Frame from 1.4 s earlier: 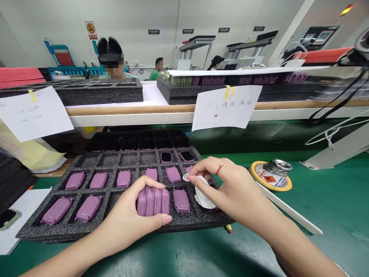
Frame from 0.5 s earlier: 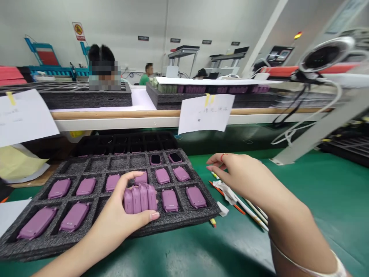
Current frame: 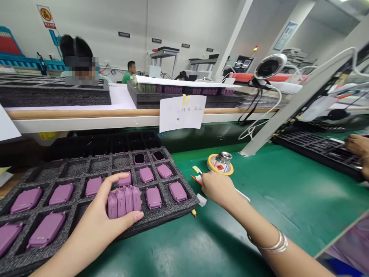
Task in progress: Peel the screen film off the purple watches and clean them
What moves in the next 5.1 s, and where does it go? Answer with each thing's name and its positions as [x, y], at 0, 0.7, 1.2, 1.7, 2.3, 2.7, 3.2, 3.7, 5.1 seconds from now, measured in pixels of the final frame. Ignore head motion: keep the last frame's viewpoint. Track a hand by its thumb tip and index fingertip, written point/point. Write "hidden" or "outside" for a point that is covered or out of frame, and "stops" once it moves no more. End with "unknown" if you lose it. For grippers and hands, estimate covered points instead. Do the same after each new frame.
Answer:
white cleaning wipe: [202, 187] [202, 187] [202, 187] [202, 187] [202, 187] [202, 187] [202, 187] [202, 187] [198, 179]
orange plastic pry stick: [197, 180] [159, 172] [179, 210] [174, 209] [177, 217] [177, 215] [179, 195] [160, 200] [189, 184]
left hand: [143, 206]/[126, 177] [143, 214]/[131, 182] [145, 215]/[133, 186] [145, 211]/[133, 186] [145, 211]/[133, 187] [146, 210]/[134, 187] [144, 214]/[133, 187] [144, 211]/[133, 186] [142, 214]/[133, 188]
right hand: [200, 186]/[205, 185] [154, 175]/[152, 183] [143, 208]/[144, 211] [141, 205]/[140, 212] [142, 207]/[142, 214] [143, 206]/[142, 214] [152, 188]/[146, 187] [137, 193]/[144, 196] [194, 169]/[192, 173]

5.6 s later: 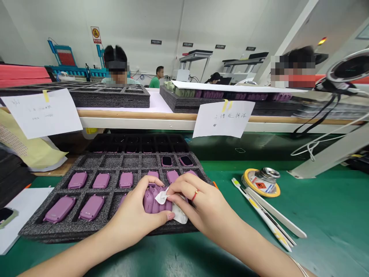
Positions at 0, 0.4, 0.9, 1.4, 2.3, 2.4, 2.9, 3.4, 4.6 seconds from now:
white cleaning wipe: [175, 208] [177, 207] [195, 194] [182, 195] [207, 180] [221, 175] [256, 211] stops
purple smartwatch body: [168, 205] [169, 203] [170, 202] [170, 202] [170, 204] [169, 204] [169, 202] [175, 209] [178, 211]
purple smartwatch body: [162, 205] [162, 203] [163, 201] [163, 201] [162, 203] [163, 203] [162, 201] [166, 207] [170, 209]
purple smartwatch body: [155, 202] [156, 201] [156, 202] [156, 202] [155, 203] [155, 203] [155, 201] [158, 207] [162, 209]
purple smartwatch body: [148, 202] [148, 201] [149, 202] [149, 202] [148, 203] [148, 203] [148, 202] [149, 207] [153, 209]
left hand: [172, 214]/[163, 189] [173, 213]/[163, 189] [174, 216]/[163, 190] [174, 215]/[161, 190] [173, 216]/[161, 191] [174, 216]/[161, 191] [174, 213]/[161, 190] [182, 221]/[162, 183] [182, 226]/[169, 183]
right hand: [173, 195]/[169, 201] [175, 187]/[171, 195] [191, 179]/[190, 180] [178, 179]/[176, 183] [198, 167]/[199, 172] [212, 161]/[212, 166] [215, 184]/[208, 168] [153, 225]/[155, 172] [155, 227]/[162, 171]

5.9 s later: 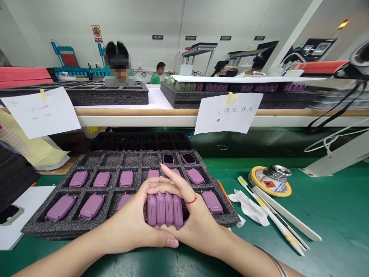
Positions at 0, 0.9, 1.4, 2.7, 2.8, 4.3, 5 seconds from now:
purple smartwatch body: [178, 211] [158, 197] [154, 203] [154, 208] [155, 204] [166, 183] [168, 187]
purple smartwatch body: [170, 209] [147, 198] [141, 204] [143, 207] [143, 204] [136, 184] [153, 201]
purple smartwatch body: [161, 209] [139, 200] [134, 206] [134, 210] [135, 206] [130, 194] [140, 206]
purple smartwatch body: [152, 209] [130, 203] [127, 209] [127, 212] [127, 210] [125, 204] [131, 212]
left hand: [182, 244]/[169, 181] [155, 187]/[160, 185] [144, 193]/[159, 186] [145, 197]/[160, 187] [149, 198]/[160, 185] [136, 170]/[147, 173] [149, 178]/[161, 192]
right hand: [155, 222]/[163, 166] [157, 215]/[160, 199] [186, 191]/[192, 193] [167, 233]/[146, 236] [159, 228]/[149, 213] [168, 190]/[163, 175] [155, 212]/[160, 213]

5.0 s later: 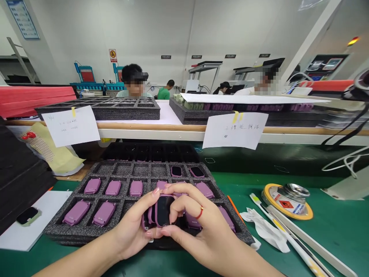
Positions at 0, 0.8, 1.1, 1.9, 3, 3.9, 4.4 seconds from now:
purple smartwatch body: [179, 199] [183, 206] stops
purple smartwatch body: [165, 211] [165, 214] [165, 216] [163, 214] [182, 196] [181, 187] [181, 187]
purple smartwatch body: [153, 215] [152, 216] [151, 217] [150, 217] [150, 200] [160, 204] [165, 210]
left hand: [162, 188]/[172, 202] [161, 190]/[174, 206] [160, 189]/[174, 206] [163, 192]/[172, 204] [159, 188]/[163, 192] [159, 183]/[173, 201] [161, 186]/[174, 201]
right hand: [167, 223]/[172, 223] [161, 230]/[163, 193] [163, 233]/[165, 191] [167, 230]/[162, 213] [185, 205]/[176, 185] [174, 212]/[171, 190] [180, 199]/[182, 208]

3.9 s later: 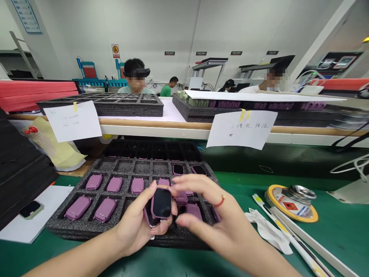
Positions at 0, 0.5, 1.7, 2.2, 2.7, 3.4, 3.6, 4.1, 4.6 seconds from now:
purple smartwatch body: [162, 202] [169, 208] [166, 205] [163, 208] [170, 211] [179, 189] stops
purple smartwatch body: [150, 215] [152, 220] [150, 218] [153, 220] [149, 220] [148, 202] [150, 207] [164, 211] [168, 214]
left hand: [161, 180]/[174, 199] [163, 184]/[176, 200] [162, 185]/[177, 197] [163, 188]/[174, 200] [166, 187]/[176, 206] [155, 179]/[163, 195] [158, 180]/[163, 205] [163, 182]/[179, 203] [165, 187]/[177, 203]
right hand: [176, 211]/[173, 188] [183, 198]/[184, 207] [191, 209]/[182, 209] [163, 229]/[160, 200] [161, 229]/[163, 190] [178, 192]/[173, 175] [178, 199]/[173, 176] [184, 196]/[175, 178] [187, 203]/[185, 211]

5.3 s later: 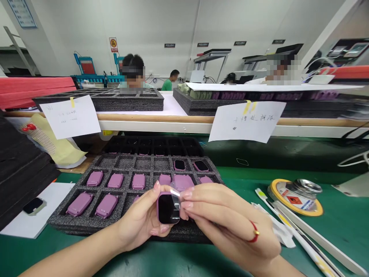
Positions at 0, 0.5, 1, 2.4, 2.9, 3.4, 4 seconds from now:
purple smartwatch body: [181, 192] [181, 192] [181, 192] [181, 192] [181, 192] [164, 174] [151, 159]
purple smartwatch body: [184, 187] [184, 187] [184, 187] [184, 187] [184, 187] [165, 170] [149, 155]
purple smartwatch body: [182, 182] [182, 182] [182, 182] [182, 182] [182, 182] [164, 163] [150, 148]
purple smartwatch body: [168, 209] [167, 209] [168, 212] [179, 174] [179, 174] [184, 183] [144, 153]
left hand: [166, 182]/[179, 199] [165, 184]/[178, 202] [169, 182]/[178, 203] [179, 192]/[169, 214] [183, 189]/[185, 167] [175, 195]/[184, 189] [155, 162]/[154, 153]
right hand: [194, 206]/[182, 207] [169, 233]/[164, 211] [167, 230]/[167, 193] [190, 167]/[183, 163] [202, 160]/[190, 163] [213, 156]/[193, 168] [203, 165]/[192, 177]

